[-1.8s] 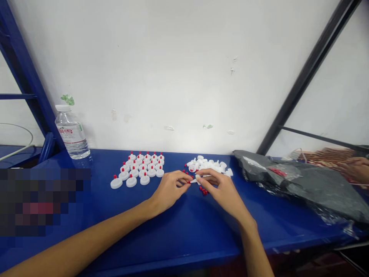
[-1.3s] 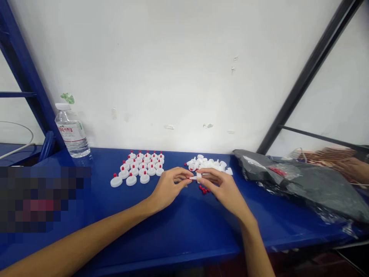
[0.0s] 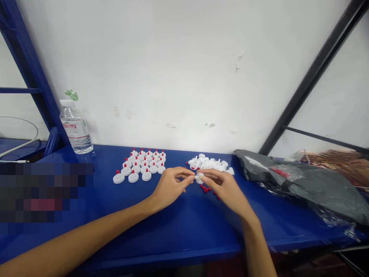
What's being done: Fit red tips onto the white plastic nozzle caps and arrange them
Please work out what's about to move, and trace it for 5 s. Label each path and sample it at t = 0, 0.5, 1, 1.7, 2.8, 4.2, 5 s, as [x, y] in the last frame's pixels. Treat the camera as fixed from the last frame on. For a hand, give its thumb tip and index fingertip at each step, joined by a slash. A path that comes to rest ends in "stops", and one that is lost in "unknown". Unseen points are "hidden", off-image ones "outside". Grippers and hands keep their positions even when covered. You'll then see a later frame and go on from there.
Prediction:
white nozzle cap: [199, 178] [178, 181] [156, 179] [152, 176] stops
white nozzle cap: hidden hidden hidden [225, 179] [205, 175] [200, 178] [162, 177]
small red tip: [194, 177] hidden hidden [152, 170] stops
left hand: [196, 177]/[197, 177] [174, 176]/[173, 180] [155, 173]/[155, 176] [187, 184]/[194, 178] [190, 177]/[189, 181] [194, 178]/[197, 179] [160, 172]/[161, 176]
right hand: [201, 177]/[196, 172] [212, 168]/[212, 157] [213, 168]/[211, 158] [223, 178]/[224, 175] [204, 177]/[203, 171] [200, 178]/[196, 173] [218, 171]/[215, 170]

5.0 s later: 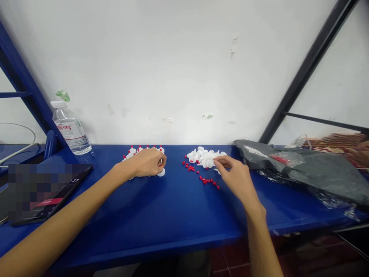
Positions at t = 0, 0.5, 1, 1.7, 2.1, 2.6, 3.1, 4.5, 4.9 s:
white nozzle cap: hidden [204, 165] [204, 171] [204, 167] [204, 166] [202, 167] [198, 167] [167, 180] [147, 191]
left hand: [159, 167]/[160, 171] [184, 171]/[189, 169] [185, 174]/[189, 171] [186, 175]/[190, 176] [187, 175]/[187, 179] [187, 173]/[187, 173] [190, 167]/[190, 164] [164, 176]/[166, 178] [146, 186]/[149, 189]
right hand: [215, 162]/[213, 162] [208, 171]/[201, 163] [206, 175]/[202, 168] [204, 170]/[202, 163] [204, 170]/[202, 163] [201, 170]/[200, 163] [197, 170]/[196, 163] [201, 165]/[197, 166] [202, 166]/[198, 167]

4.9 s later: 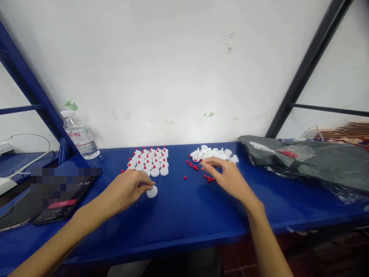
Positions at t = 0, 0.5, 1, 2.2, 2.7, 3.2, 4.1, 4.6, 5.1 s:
white nozzle cap: [152, 192] [121, 187] stops
white nozzle cap: hidden hidden [225, 167] [189, 167] [188, 167] [188, 169] [187, 177] [143, 186] [130, 182]
small red tip: hidden hidden hidden [180, 168] [182, 168] [182, 169] [185, 170] [164, 172] [146, 175]
left hand: [151, 187]/[154, 190] [122, 183]/[122, 183] [127, 177]/[125, 170] [181, 165]/[180, 166] [183, 168]/[184, 168] [183, 169]/[185, 169] [183, 172]/[185, 171] [138, 181]/[144, 184] [126, 177]/[133, 173]
right hand: [204, 164]/[200, 165] [208, 163]/[203, 166] [227, 160]/[226, 158] [190, 169]/[190, 162] [190, 170]/[188, 162] [189, 171]/[188, 163] [192, 163]/[191, 166] [201, 156]/[198, 163] [212, 153]/[207, 160]

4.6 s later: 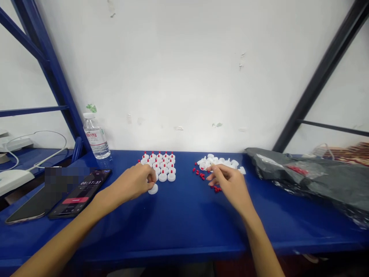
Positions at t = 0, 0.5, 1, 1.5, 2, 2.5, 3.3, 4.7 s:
white nozzle cap: [153, 189] [140, 184] stops
white nozzle cap: hidden hidden [228, 175] [227, 178] [208, 175] [200, 180] [199, 182] [197, 187]
small red tip: [174, 177] [155, 178] [139, 178] stops
small red tip: hidden hidden hidden hidden [193, 184] [191, 180] [192, 181] [193, 176]
left hand: [149, 183]/[153, 187] [137, 179]/[143, 175] [197, 189]/[202, 187] [210, 186]/[211, 189] [198, 188]/[196, 185] [193, 182]/[194, 181] [192, 182]/[193, 182] [195, 192]/[200, 173]
right hand: [212, 165]/[208, 171] [222, 162]/[217, 169] [228, 178]/[224, 172] [228, 181]/[229, 176] [209, 174]/[208, 181] [200, 183]/[202, 187] [199, 185]/[201, 190] [197, 188]/[200, 199]

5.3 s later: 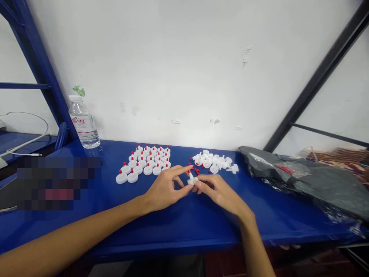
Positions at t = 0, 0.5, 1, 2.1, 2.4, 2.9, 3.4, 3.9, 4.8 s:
white nozzle cap: [193, 182] [193, 184] [192, 183] [152, 183] [147, 179] stops
white nozzle cap: hidden hidden hidden [215, 169] [215, 169] [215, 169] [219, 176] [214, 171] [206, 175]
small red tip: [189, 172] [190, 173] [189, 174] hidden hidden hidden [146, 171] stops
left hand: [190, 186]/[196, 167] [192, 188]/[194, 170] [193, 189]/[194, 170] [149, 178]/[152, 182] [141, 173]/[145, 178] [180, 175]/[178, 178] [193, 177]/[198, 171] [196, 178]/[198, 178] [200, 174]/[201, 175]
right hand: [194, 182]/[194, 193] [193, 184]/[194, 195] [193, 184]/[194, 194] [195, 185]/[190, 183] [214, 168]/[208, 166] [219, 175]/[212, 168] [220, 174]/[215, 173] [216, 169]/[212, 166] [210, 173]/[203, 170]

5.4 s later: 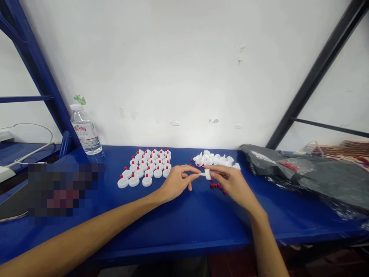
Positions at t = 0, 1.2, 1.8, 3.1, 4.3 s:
white nozzle cap: [207, 174] [205, 172] [207, 174] [159, 181] [157, 179]
small red tip: [199, 174] [198, 172] [201, 171] hidden [158, 174]
left hand: [201, 174]/[201, 175] [193, 172]/[201, 178] [202, 175]/[206, 171] [154, 176]/[159, 180] [193, 173]/[198, 170]
right hand: [210, 172]/[203, 167] [205, 175]/[200, 166] [208, 170]/[199, 174] [214, 164]/[209, 171] [218, 166]/[213, 159]

